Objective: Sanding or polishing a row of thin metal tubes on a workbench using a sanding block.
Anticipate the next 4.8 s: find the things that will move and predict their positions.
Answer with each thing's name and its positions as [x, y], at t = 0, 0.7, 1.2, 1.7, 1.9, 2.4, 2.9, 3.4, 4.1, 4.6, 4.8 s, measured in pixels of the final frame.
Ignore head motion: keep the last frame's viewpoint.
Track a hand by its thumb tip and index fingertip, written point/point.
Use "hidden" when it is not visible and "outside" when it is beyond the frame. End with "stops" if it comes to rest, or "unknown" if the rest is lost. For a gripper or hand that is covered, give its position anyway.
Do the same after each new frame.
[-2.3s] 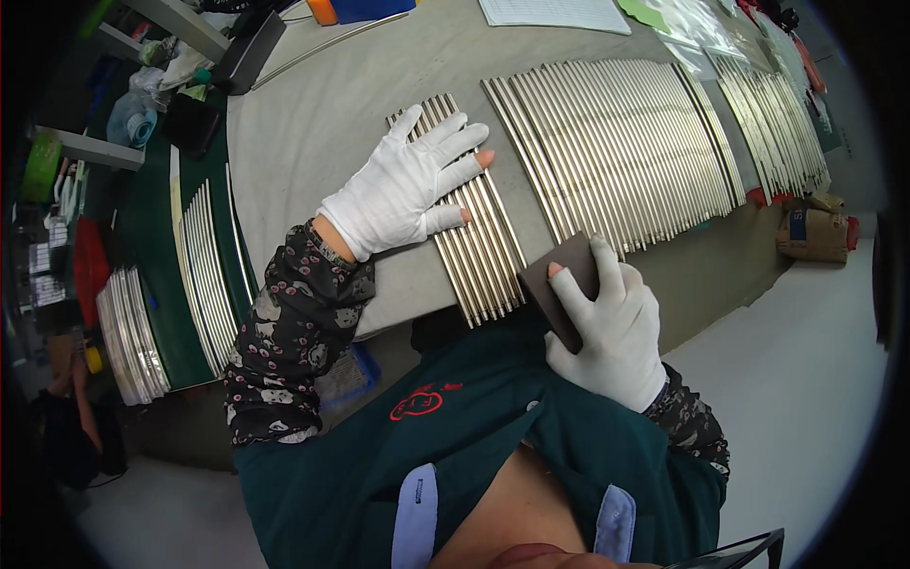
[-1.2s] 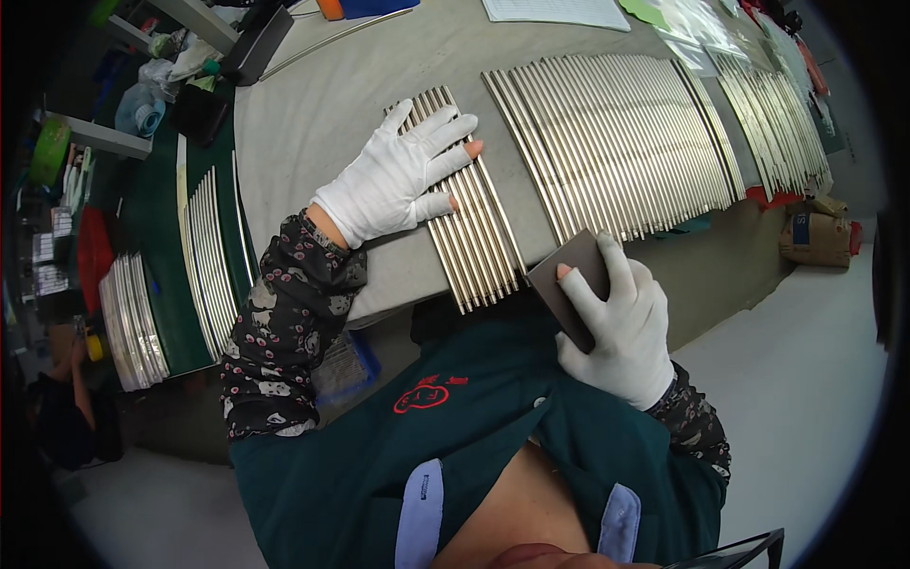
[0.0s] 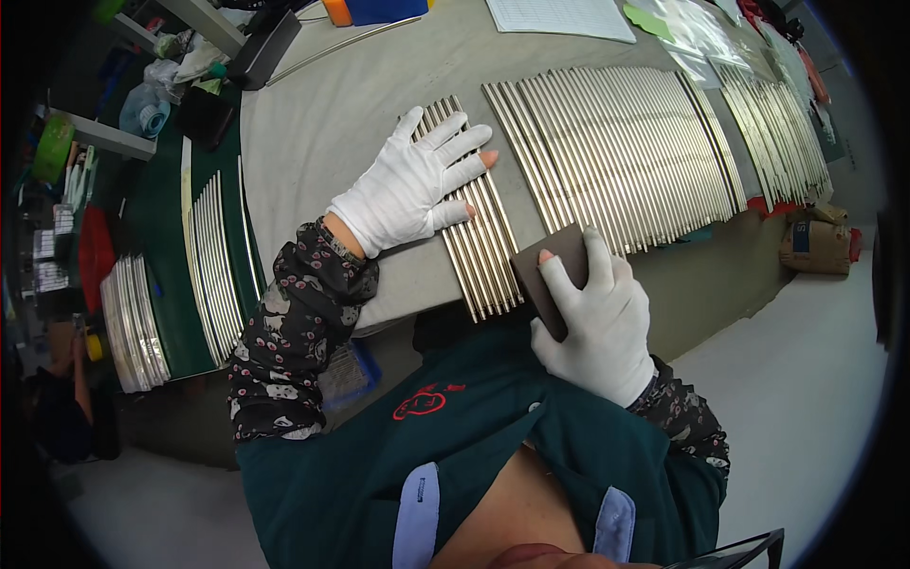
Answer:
dark gray sanding block: [555, 277] [563, 301] [569, 291] [555, 281] [540, 236] [558, 286] [525, 217] [555, 280] [556, 283] [525, 222] [574, 298]
right hand: [548, 319]/[547, 255] [555, 351]/[550, 293] [565, 339]/[557, 275] [548, 327]/[544, 264] [537, 278]/[531, 213] [554, 329]/[545, 266] [524, 254]/[521, 192] [560, 326]/[543, 262] [556, 327]/[545, 262] [529, 274]/[520, 207] [580, 343]/[564, 283]

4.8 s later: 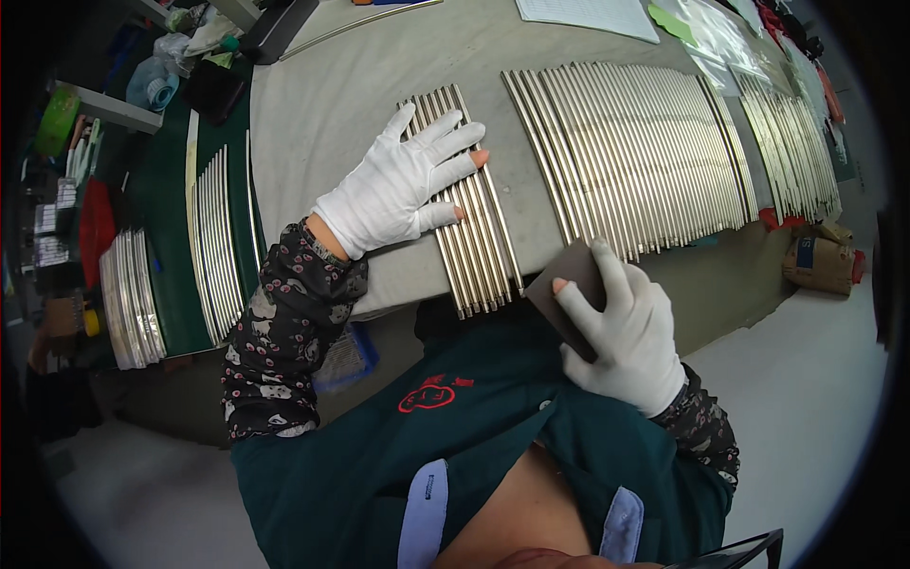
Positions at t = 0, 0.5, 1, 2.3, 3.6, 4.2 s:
dark gray sanding block: [572, 296] [545, 270] [555, 259] [523, 222] [554, 282] [531, 277]
thin shiny metal tube: [492, 191] [490, 190] [517, 186] [532, 170] stops
right hand: [573, 342]/[562, 281] [551, 321]/[534, 257] [563, 301]/[548, 239] [524, 267]/[515, 200] [557, 332]/[544, 269] [536, 329]/[517, 261]

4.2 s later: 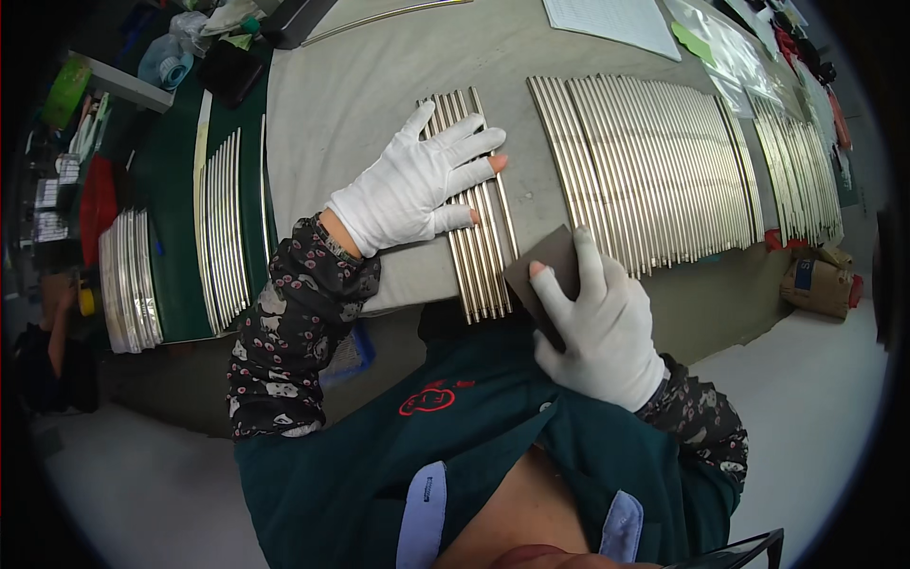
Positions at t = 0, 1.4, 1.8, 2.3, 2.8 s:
dark gray sanding block: [547, 283] [604, 230] [689, 269] [656, 264] [630, 264]
small bunch of thin metal tubes: [466, 205] [462, 202] [442, 201] [431, 202] [465, 196]
thin shiny metal tube: [503, 196] [492, 194] [520, 185] [534, 179] [534, 179]
left hand: [480, 224]/[503, 159] [478, 210]/[486, 145] [504, 225]/[496, 167] [426, 195]/[450, 128] [488, 177]/[503, 110]
right hand: [548, 334]/[535, 266] [597, 278]/[598, 205] [657, 309]/[700, 238] [632, 304]/[665, 234] [609, 307]/[634, 238]

